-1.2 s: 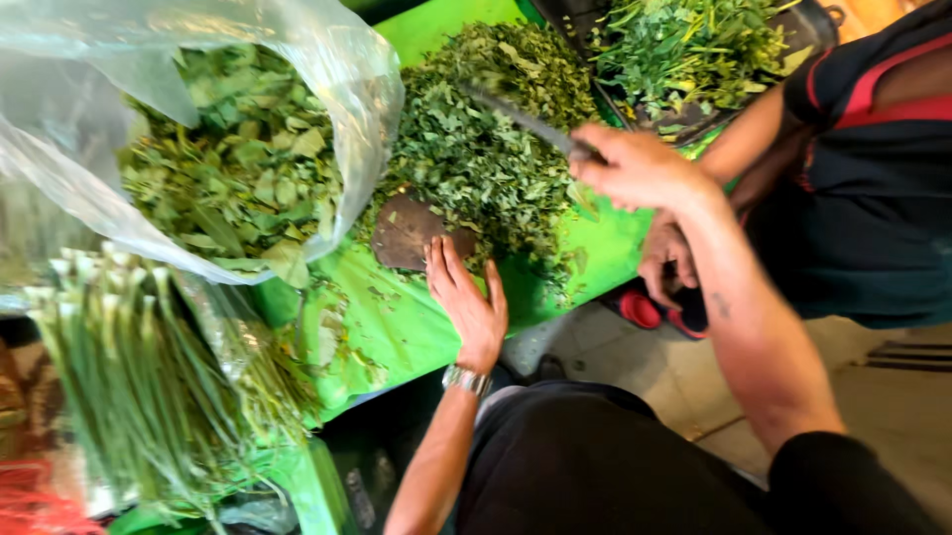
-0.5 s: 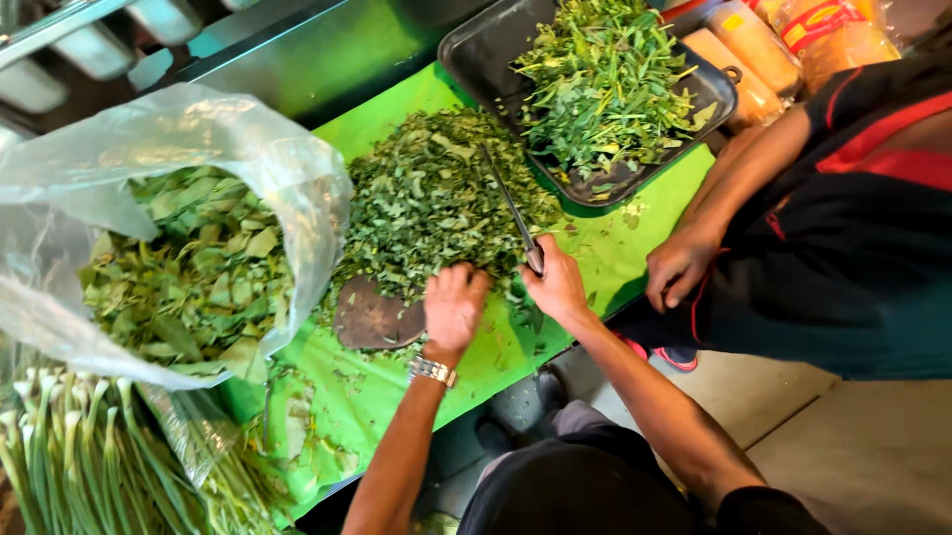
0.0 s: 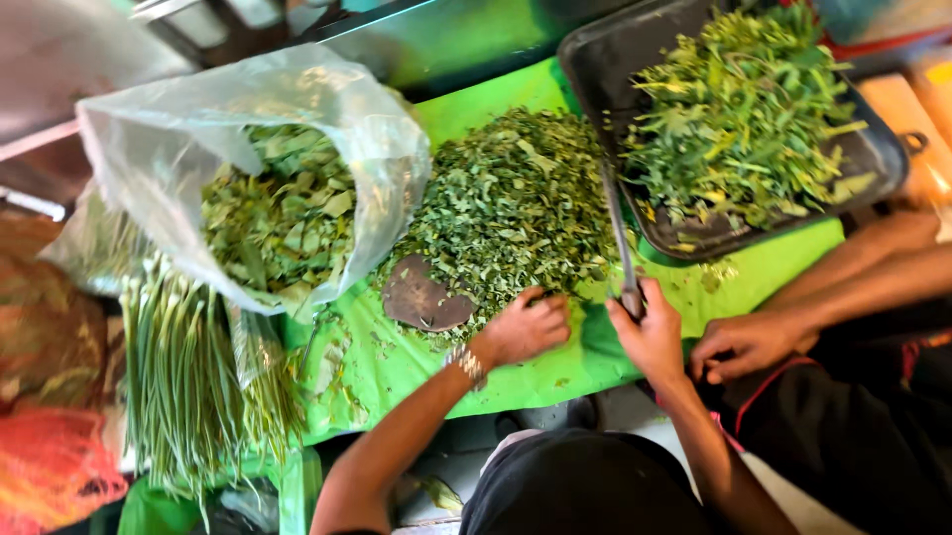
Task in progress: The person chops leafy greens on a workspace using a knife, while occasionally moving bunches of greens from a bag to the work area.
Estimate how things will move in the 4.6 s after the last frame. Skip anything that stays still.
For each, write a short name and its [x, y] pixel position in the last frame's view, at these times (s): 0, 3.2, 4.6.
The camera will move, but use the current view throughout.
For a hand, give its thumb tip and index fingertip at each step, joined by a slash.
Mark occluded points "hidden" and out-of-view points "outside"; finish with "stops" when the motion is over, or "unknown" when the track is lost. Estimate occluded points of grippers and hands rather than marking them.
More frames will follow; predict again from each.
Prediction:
knife with a wooden handle: [620, 241] hidden [599, 239]
left hand: [562, 345]/[566, 327] [172, 383]/[169, 367] [364, 190]/[340, 176]
right hand: [609, 301]/[627, 290] [498, 307]/[518, 283] [593, 285]/[616, 265]

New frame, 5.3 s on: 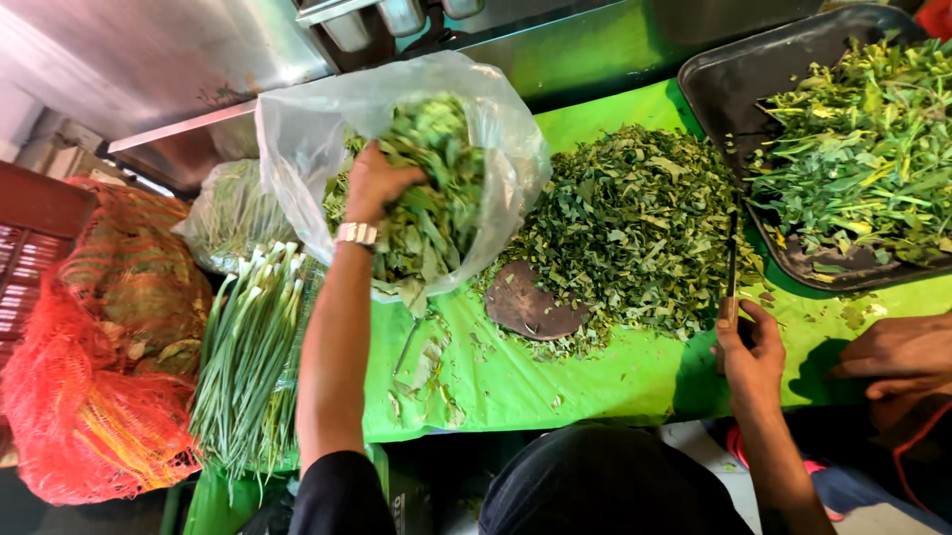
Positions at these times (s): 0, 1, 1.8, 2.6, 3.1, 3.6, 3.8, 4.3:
knife with a wooden handle: [732, 270] [757, 263] [365, 258] [504, 175] [527, 176] [874, 89] outside [895, 226]
bunch of leafy greens: [428, 178] [367, 352] [399, 340] [438, 297] [469, 276] [711, 204] [834, 153] [901, 52]
left hand: [425, 175]/[395, 147] [315, 391]/[345, 353] [404, 353]/[372, 324] [427, 349]/[434, 300] [466, 325]/[469, 275] [696, 253]/[700, 195] [775, 200]/[799, 119] [875, 66]/[948, 8]
right hand: [723, 320]/[739, 304] [736, 307]/[747, 306] [385, 359]/[400, 278] [458, 299]/[459, 261] [489, 280]/[490, 255] [728, 217]/[710, 210] [819, 194]/[827, 179] [881, 226]/[865, 233]

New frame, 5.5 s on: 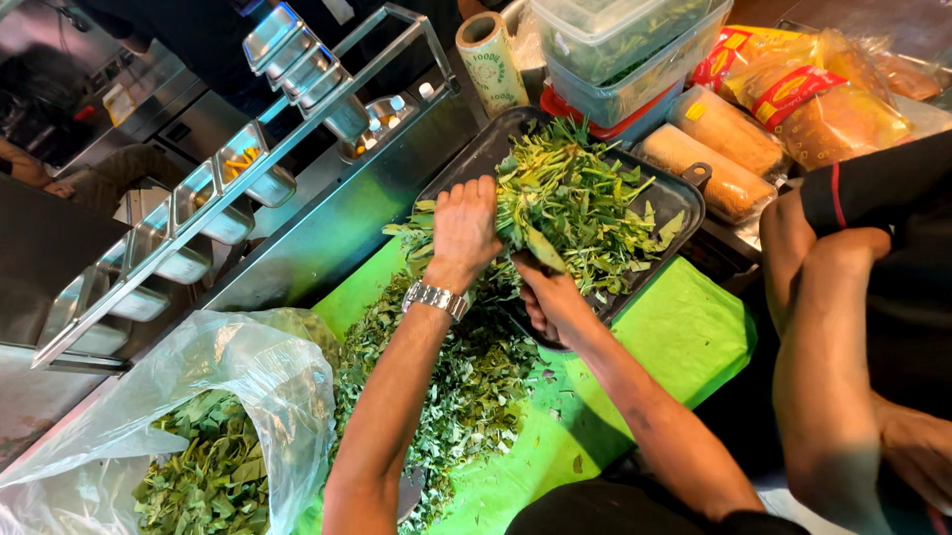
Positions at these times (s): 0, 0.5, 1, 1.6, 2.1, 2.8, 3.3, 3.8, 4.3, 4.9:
knife with a wooden handle: [524, 265] [514, 256] [500, 236] [509, 198] [526, 185] [526, 182] [487, 286] [527, 396] [535, 413] [547, 441]
bunch of leafy greens: [476, 226] [459, 219] [459, 212] [460, 191] [458, 193] [434, 266] [413, 368] [445, 406] [482, 413] [499, 391]
left hand: [490, 237]/[488, 197] [475, 223]/[468, 184] [474, 219]/[467, 183] [471, 189]/[474, 165] [465, 192]/[452, 157] [437, 249]/[421, 215] [414, 366]/[378, 322] [431, 408]/[428, 373] [461, 410]/[472, 399] [481, 391]/[489, 378]
right hand: [518, 262]/[524, 282] [507, 249]/[523, 274] [499, 220]/[514, 252] [505, 162]/[506, 204] [535, 161]/[526, 204] [519, 188]/[524, 202] [512, 337]/[526, 315] [539, 413]/[538, 379] [440, 416]/[436, 392] [484, 370]/[484, 353]

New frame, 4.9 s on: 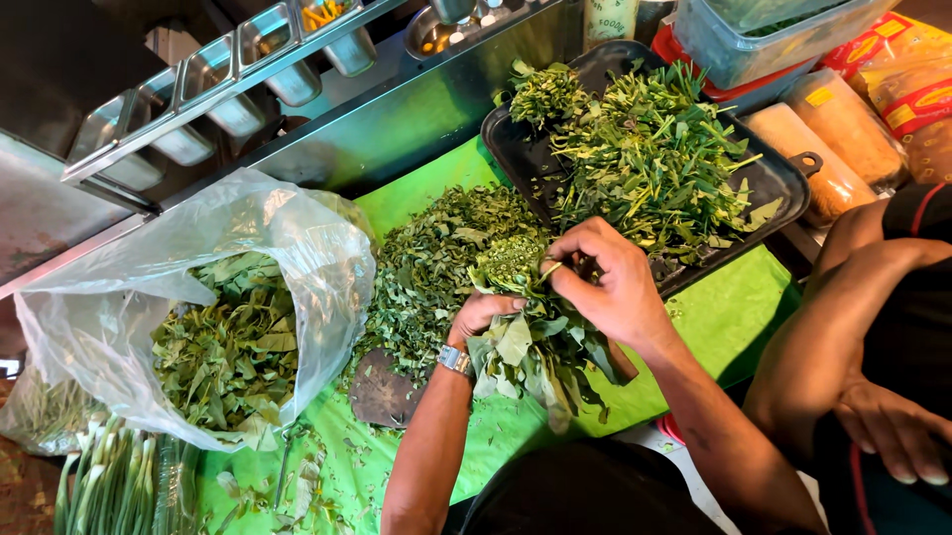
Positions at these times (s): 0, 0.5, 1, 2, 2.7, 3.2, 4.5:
bunch of leafy greens: [533, 309] [549, 305] [554, 291] [565, 296] [568, 295] [572, 284] [589, 306]
left hand: [516, 305]/[524, 295] [537, 296]/[550, 274] [562, 273]/[545, 244] [542, 284]/[548, 281] [551, 272]/[561, 275] [558, 271]/[571, 270] [584, 276]/[594, 272]
right hand: [557, 271]/[559, 254] [636, 178]/[643, 166] [574, 256]/[578, 232] [590, 247]/[583, 235] [574, 273]/[583, 246] [588, 260]/[586, 234] [608, 219]/[612, 205]

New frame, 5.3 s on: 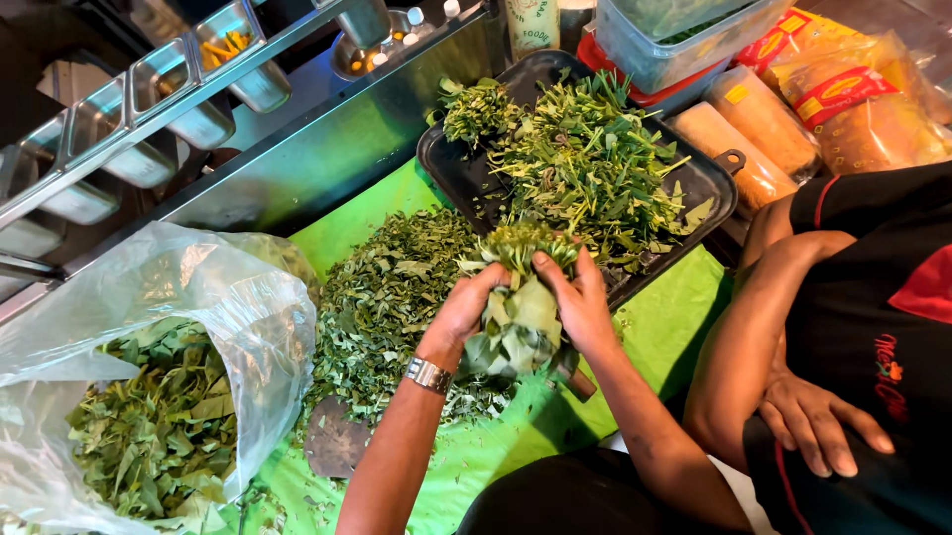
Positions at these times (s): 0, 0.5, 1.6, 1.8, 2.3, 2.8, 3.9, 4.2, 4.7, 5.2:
bunch of leafy greens: [521, 297] [523, 291] [525, 303] [523, 306] [526, 303] [511, 311] [344, 478] [316, 503] [322, 496] [291, 515]
left hand: [504, 272]/[516, 276] [488, 265]/[502, 281] [472, 286]/[497, 286] [489, 293]/[503, 304] [455, 281]/[485, 280] [458, 292]/[476, 297] [364, 468]/[332, 433] [337, 467]/[308, 435] [334, 469]/[317, 429] [308, 506]/[266, 484]
right hand: [543, 256]/[552, 237] [525, 262]/[536, 247] [555, 272]/[543, 267] [521, 290]/[534, 262] [569, 258]/[538, 258] [541, 274]/[526, 286] [370, 490]/[360, 449] outside/[313, 511] [351, 489]/[285, 448] [338, 463]/[309, 443]

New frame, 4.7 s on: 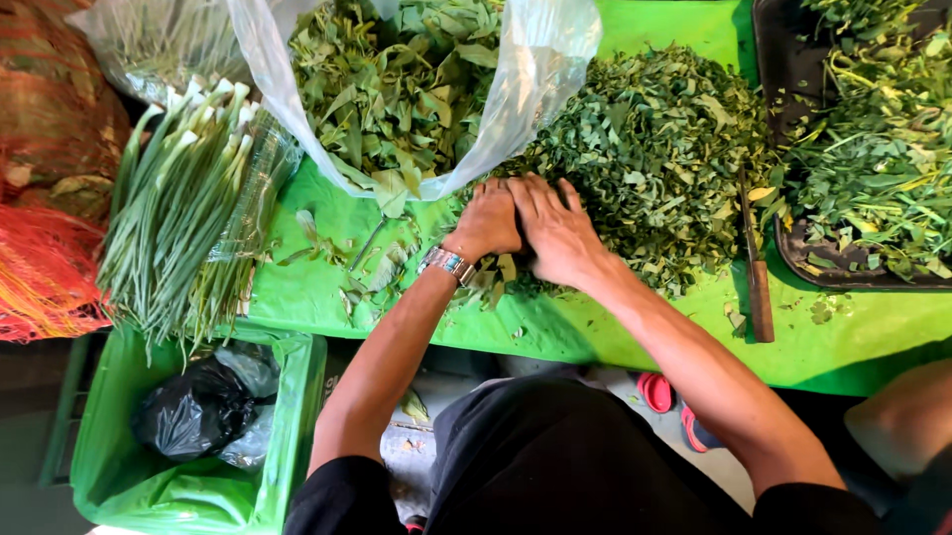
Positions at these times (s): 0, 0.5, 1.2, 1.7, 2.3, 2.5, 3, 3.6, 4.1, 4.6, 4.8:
knife with a wooden handle: [754, 256] [754, 256] [754, 256] [785, 267] [585, 233] [569, 231] [552, 214] [554, 224] [568, 291] [550, 241] [558, 288]
bunch of leafy greens: [498, 245] [477, 239] [495, 236] [520, 218] [516, 219] [510, 225] [506, 226] [504, 225] stops
left hand: [508, 232]/[510, 190] [520, 241]/[499, 197] [515, 202]/[507, 197] [530, 204]/[523, 201] [532, 198]/[522, 199] stops
right hand: [543, 256]/[518, 180] [526, 229]/[513, 194] [602, 255]/[607, 203] [787, 304]/[810, 269] [591, 303]/[603, 283] [582, 300]/[602, 272] [572, 281]/[591, 246] [574, 293]/[592, 261] [583, 342]/[600, 312] [562, 287]/[581, 257] [574, 336]/[588, 306]

